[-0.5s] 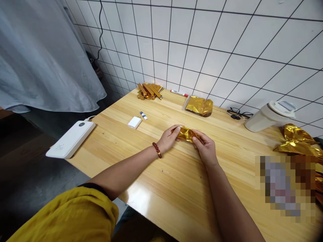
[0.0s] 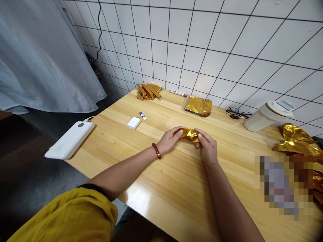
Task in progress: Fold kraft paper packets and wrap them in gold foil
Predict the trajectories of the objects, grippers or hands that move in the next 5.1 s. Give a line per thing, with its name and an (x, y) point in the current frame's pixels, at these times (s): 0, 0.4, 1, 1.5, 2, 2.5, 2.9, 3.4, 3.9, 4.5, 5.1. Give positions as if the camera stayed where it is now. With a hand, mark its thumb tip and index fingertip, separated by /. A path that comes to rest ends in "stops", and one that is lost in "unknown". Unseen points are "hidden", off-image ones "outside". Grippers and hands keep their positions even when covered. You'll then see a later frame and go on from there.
left hand: (184, 130)/(187, 129) (182, 127)/(186, 127) (182, 127)/(186, 130) (182, 127)/(186, 129) (188, 139)/(182, 119) (188, 140)/(184, 124) (186, 133)/(188, 127) (185, 132)/(189, 129) (185, 133)/(190, 130) (184, 129)/(184, 124) (183, 128)/(185, 126)

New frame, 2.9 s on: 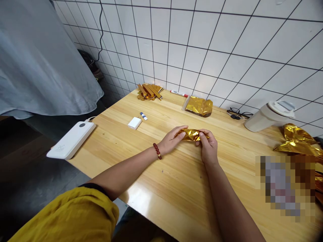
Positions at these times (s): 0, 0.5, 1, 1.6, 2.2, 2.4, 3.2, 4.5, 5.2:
folded gold foil paper ingot: (192, 135) (192, 136) (191, 136) (188, 133) (188, 134) (189, 134) (190, 135) (183, 134) (183, 135)
left hand: (187, 134)/(189, 127) (185, 132)/(190, 130) (186, 133)/(191, 130) (185, 129)/(185, 124) (184, 128)/(186, 126) (185, 129)/(187, 127) (185, 130)/(189, 129) (179, 123)/(184, 125) (181, 125)/(184, 127)
right hand: (199, 133)/(198, 131) (198, 134)/(196, 131) (201, 133)/(196, 129) (197, 134)/(194, 127) (194, 134)/(189, 130) (195, 133)/(189, 130) (197, 132)/(190, 130) (191, 135)/(189, 129) (192, 135)/(188, 130)

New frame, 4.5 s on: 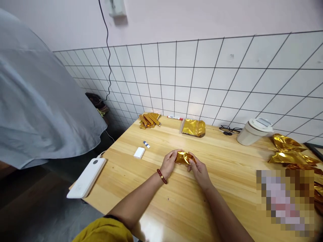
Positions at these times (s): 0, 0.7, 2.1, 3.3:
folded gold foil paper ingot: (183, 158) (184, 158) (227, 157) outside
right hand: (190, 159)/(188, 152) (191, 159)/(187, 153) (243, 162)/(236, 158) outside

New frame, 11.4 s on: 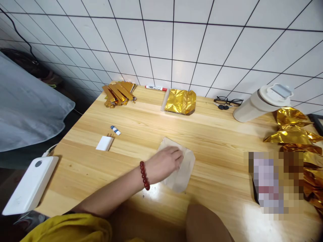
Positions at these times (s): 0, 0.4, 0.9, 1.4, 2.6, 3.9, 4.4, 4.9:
kraft-backed gold foil sheet: (179, 165) (179, 163) (172, 159) (173, 157) (172, 159) (174, 159) (180, 168) (179, 166)
left hand: (181, 166)/(185, 160) (183, 173)/(187, 157) (189, 198)/(189, 172) (177, 179)/(183, 176) (163, 165)/(165, 164) (167, 165)/(169, 159) (170, 170)/(173, 160) (164, 167)/(171, 163)

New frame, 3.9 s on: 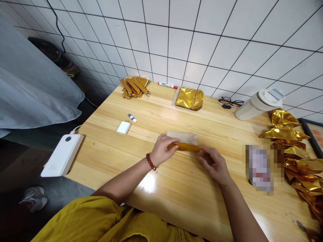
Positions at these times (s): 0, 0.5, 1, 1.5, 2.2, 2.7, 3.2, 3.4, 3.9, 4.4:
kraft-backed gold foil sheet: (184, 143) (188, 150) (187, 150) (187, 150) (187, 149) (187, 149) (187, 148) (188, 148) (198, 142) (195, 131)
left hand: (178, 147)/(180, 143) (180, 152)/(184, 143) (175, 149)/(182, 146) (174, 149)/(180, 148) (178, 150)/(181, 140) (177, 150)/(180, 136) (177, 149)/(178, 147) (177, 150)/(176, 149) (186, 139)/(184, 139) (183, 130)/(183, 126)
right hand: (200, 159)/(200, 149) (198, 158)/(197, 154) (200, 156)/(199, 153) (201, 156)/(199, 153) (197, 161)/(194, 157) (198, 156)/(199, 146) (199, 155)/(198, 153) (199, 155)/(200, 153) (207, 146)/(207, 147) (206, 137)/(207, 133)

